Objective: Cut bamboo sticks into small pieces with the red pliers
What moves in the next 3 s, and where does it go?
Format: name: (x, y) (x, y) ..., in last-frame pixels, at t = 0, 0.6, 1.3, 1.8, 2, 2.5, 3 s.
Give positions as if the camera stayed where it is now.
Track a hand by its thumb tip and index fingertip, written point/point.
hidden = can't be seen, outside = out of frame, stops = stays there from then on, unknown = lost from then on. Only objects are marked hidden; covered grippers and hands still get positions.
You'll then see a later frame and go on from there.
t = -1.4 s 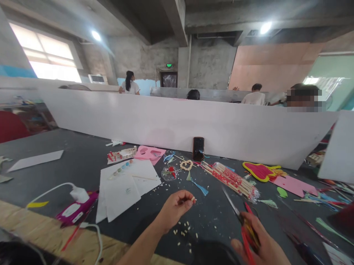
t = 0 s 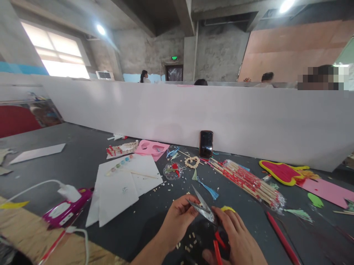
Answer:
scissors with red and yellow handles: (216, 223) (215, 224) (215, 224) (215, 227) (216, 228) (214, 223) (246, 220)
short bamboo stick piece: (196, 207) (198, 208) (197, 207) (198, 211) (198, 212) (199, 211) (190, 197)
left hand: (202, 205)/(200, 207) (204, 207)/(203, 212) (201, 209)/(203, 212) (200, 217)/(205, 218) (200, 217)/(206, 218) (201, 213)/(201, 221) (191, 200)/(189, 198)
right hand: (209, 246)/(212, 209) (210, 236)/(212, 210) (209, 235)/(212, 208) (208, 243)/(211, 209) (209, 240)/(211, 211) (212, 236)/(210, 209) (249, 221)/(254, 209)

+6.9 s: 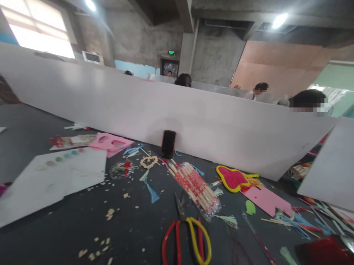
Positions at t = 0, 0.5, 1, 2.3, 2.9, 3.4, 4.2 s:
red-handled cutting pliers: hidden hidden outside (130, 204) (129, 225) (137, 220) (132, 221)
short bamboo stick piece: hidden hidden hidden (116, 204) (112, 194) (109, 190) (117, 191)

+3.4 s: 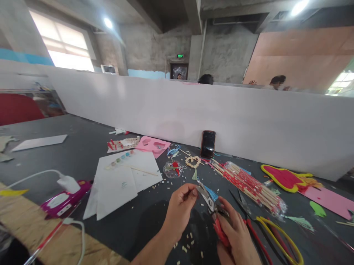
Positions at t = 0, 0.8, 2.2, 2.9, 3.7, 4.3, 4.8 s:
red-handled cutting pliers: (217, 217) (214, 218) (217, 223) (217, 222) (215, 225) stops
left hand: (198, 186)/(202, 193) (196, 194)/(204, 194) (197, 202)/(207, 200) (200, 199)/(208, 198) (195, 201)/(204, 207) (195, 203)/(204, 210) (196, 203)/(208, 205)
right hand: (225, 242)/(211, 217) (225, 243)/(212, 225) (227, 234)/(217, 200) (225, 235)/(216, 204) (223, 242)/(213, 209) (220, 238)/(212, 208) (223, 236)/(214, 203)

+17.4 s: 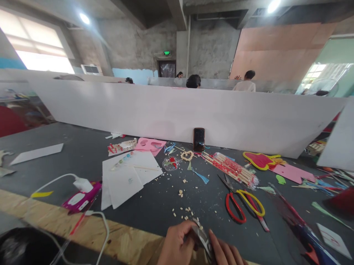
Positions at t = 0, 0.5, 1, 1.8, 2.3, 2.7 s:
red-handled cutting pliers: hidden hidden (237, 238) (268, 222) stops
left hand: (196, 229)/(201, 245) (194, 234)/(201, 241) (182, 215)/(184, 218) (176, 223)/(177, 224) (178, 220)/(180, 220) (190, 217)/(194, 222)

